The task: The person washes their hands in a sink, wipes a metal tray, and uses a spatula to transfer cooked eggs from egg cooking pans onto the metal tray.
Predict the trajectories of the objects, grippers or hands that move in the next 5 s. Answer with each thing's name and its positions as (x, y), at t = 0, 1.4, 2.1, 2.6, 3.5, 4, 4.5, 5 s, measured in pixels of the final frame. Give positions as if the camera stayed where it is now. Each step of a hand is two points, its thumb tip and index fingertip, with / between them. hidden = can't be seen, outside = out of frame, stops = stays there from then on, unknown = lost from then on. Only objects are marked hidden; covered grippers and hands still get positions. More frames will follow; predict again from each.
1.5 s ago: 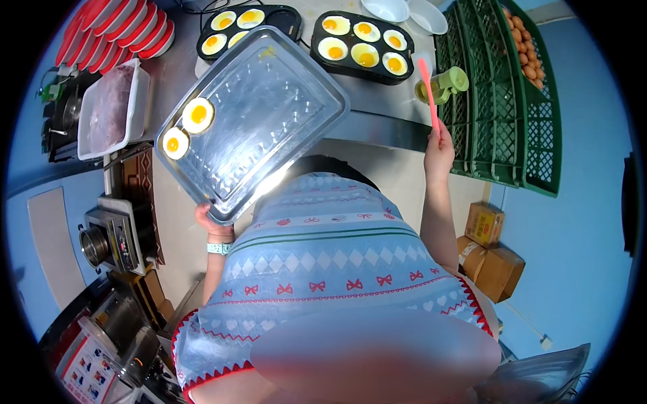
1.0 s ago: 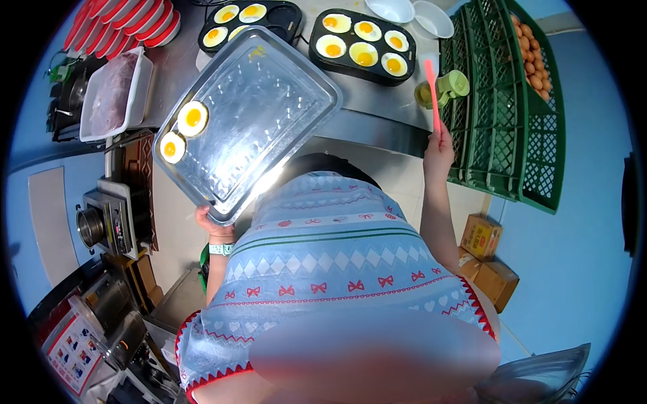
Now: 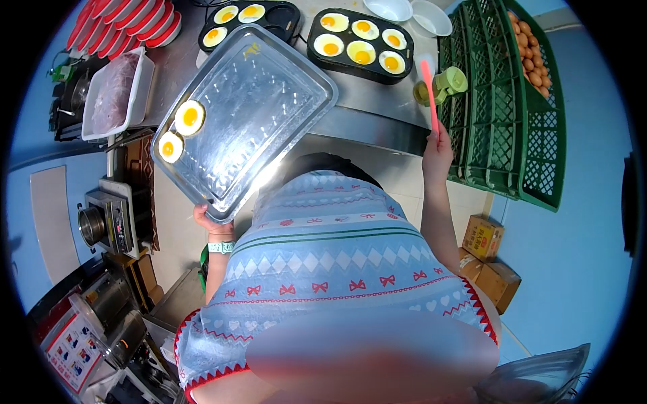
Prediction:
rectangular metal tray: (244, 119) (236, 118) (232, 117) (229, 118) (217, 113) stops
pink silicone spatula: hidden (428, 90) (421, 85) (421, 87) (391, 170) (371, 129) (352, 53) (349, 41)
fried egg: (171, 147) (164, 147) (161, 150) (160, 150) (144, 134) (144, 132) (146, 136) (148, 140)
fried egg: (189, 117) (182, 117) (180, 120) (178, 121) (165, 106) (165, 106) (167, 110) (167, 114)
left hand: (204, 205)/(209, 182) (200, 204)/(204, 181) (197, 205)/(200, 185) (192, 204)/(197, 185) (165, 193)/(173, 169) (165, 194)/(173, 168) (170, 196)/(177, 175) (174, 194)/(181, 183)

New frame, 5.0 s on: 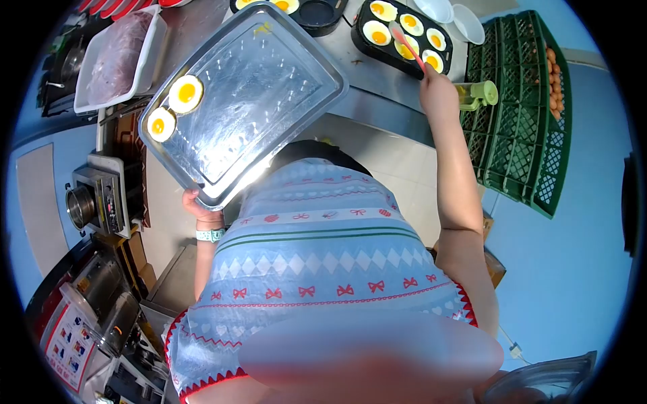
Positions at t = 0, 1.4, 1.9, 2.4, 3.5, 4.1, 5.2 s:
pink silicone spatula: (410, 48) (382, 66) (382, 65) (398, 56) (438, 99) (436, 82) (460, 56)
left hand: (193, 189)/(200, 175) (188, 185)/(195, 172) (187, 183)/(194, 170) (186, 184)/(194, 170) (180, 185)/(192, 166) (188, 187)/(197, 168) (188, 190)/(198, 171)
right hand: (426, 76)/(426, 67) (388, 92)/(384, 84) (389, 92)/(384, 84) (411, 85)/(412, 76) (434, 144)/(439, 131) (440, 122)/(445, 111) (469, 75)/(467, 71)

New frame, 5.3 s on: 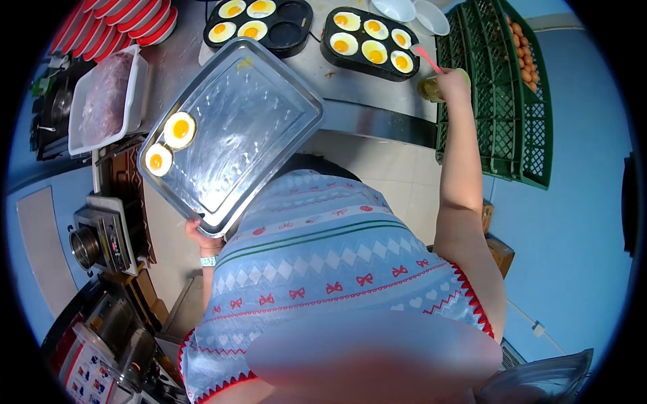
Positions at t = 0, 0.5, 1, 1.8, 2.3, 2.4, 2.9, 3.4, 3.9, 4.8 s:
rectangular metal tray: (231, 133) (231, 133) (231, 132) (231, 147) (218, 158) (218, 158) (221, 153) (222, 146) stops
pink silicone spatula: (430, 61) (423, 60) (403, 63) (323, 117) (259, 132) (258, 130) (266, 117) (411, 90) (396, 52) (399, 55)
fried egg: (401, 38) (401, 37) (399, 35) (291, 66) (223, 104) (222, 104) (222, 102) (204, 109) (196, 114) (194, 118)
fried egg: (158, 160) (158, 160) (158, 156) (163, 147) (155, 156) (155, 156) (157, 153) (152, 164) (151, 172) (152, 174)
fried egg: (179, 130) (179, 130) (180, 126) (189, 125) (180, 135) (180, 135) (182, 131) (174, 137) (170, 142) (170, 144)
left hand: (194, 219)/(201, 203) (194, 218)/(200, 209) (191, 218)/(197, 204) (189, 213)/(200, 195) (182, 219)/(191, 197) (182, 219)/(193, 197) (184, 219)/(195, 195) (185, 225)/(190, 203) (187, 229)/(190, 215) (188, 229)/(193, 219)
right hand: (441, 76)/(437, 75) (437, 72)/(434, 77) (407, 80)/(399, 84) (354, 155)/(344, 155) (294, 154)/(289, 157) (294, 152)/(291, 153) (302, 151)/(303, 143) (424, 131)/(417, 126) (412, 73)/(414, 66) (420, 65)/(415, 66)

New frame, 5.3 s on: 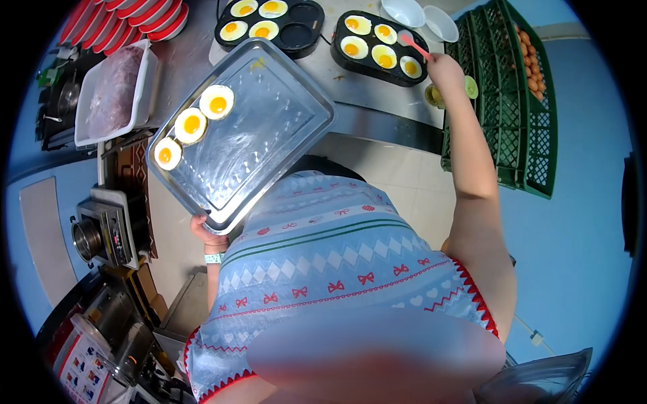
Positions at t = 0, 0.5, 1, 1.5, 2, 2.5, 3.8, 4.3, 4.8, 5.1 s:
pink silicone spatula: (418, 48) (390, 58) (387, 65) (334, 93) (292, 96) (316, 75) (387, 55) (391, 67) (369, 73) (371, 82)
fried egg: (216, 102) (217, 102) (224, 92) (227, 93) (227, 94) (227, 91) (217, 98) stops
fried egg: (386, 33) (384, 32) (383, 33) (314, 40) (272, 58) (265, 61) (243, 73) (245, 73) (250, 72) (252, 69)
fried egg: (168, 154) (167, 153) (170, 140) (172, 139) (172, 138) (172, 138) (167, 150) (168, 147) stops
fried egg: (190, 125) (191, 125) (195, 114) (199, 113) (198, 114) (198, 112) (190, 121) (191, 120) stops
left hand: (200, 215)/(206, 200) (202, 214)/(208, 203) (200, 204)/(206, 190) (200, 203)/(208, 188) (200, 205)/(209, 184) (202, 203)/(209, 187) (199, 210)/(206, 193) (199, 208)/(206, 197) (198, 205)/(204, 191) (199, 202)/(204, 190)
right hand: (432, 61)/(431, 61) (394, 72)/(385, 77) (393, 85)/(384, 84) (362, 123)/(350, 122) (323, 116)/(317, 119) (349, 113)/(346, 103) (404, 80)/(402, 69) (411, 80)/(407, 86) (379, 97)/(372, 95) (383, 109)/(376, 104)

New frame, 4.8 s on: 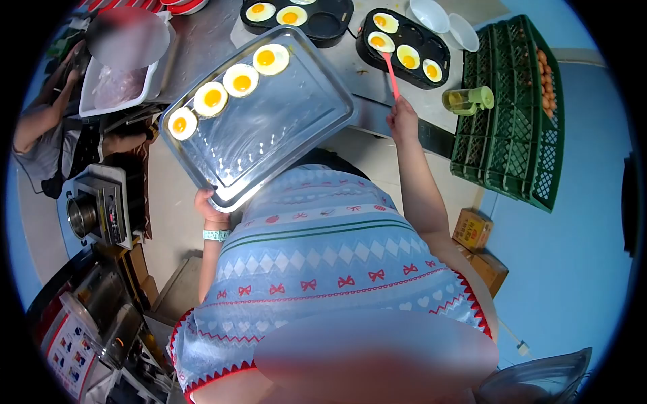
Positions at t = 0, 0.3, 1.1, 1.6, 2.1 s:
rectangular metal tray: (257, 116) (258, 118) (232, 130) (190, 158) (171, 171)
pink silicone spatula: (391, 74) (393, 83) (243, 150) (190, 178) (167, 186)
fried egg: (241, 81) (242, 80) (220, 94) (169, 128) (149, 147)
fried egg: (270, 60) (271, 59) (243, 75) (179, 106) (154, 125)
fried egg: (381, 42) (379, 44) (219, 131) (187, 159) (178, 171)
fried egg: (182, 124) (183, 123) (171, 134) (143, 175) (135, 192)
fried egg: (210, 99) (211, 99) (195, 111) (155, 149) (141, 168)
left hand: (208, 191)/(215, 176) (209, 187)/(216, 175) (205, 195)/(208, 170) (189, 222)/(187, 196) (179, 231)/(174, 207)
right hand: (399, 98)/(392, 96) (403, 111)/(396, 105) (279, 155)/(274, 150) (224, 177)/(218, 167) (202, 185)/(193, 177)

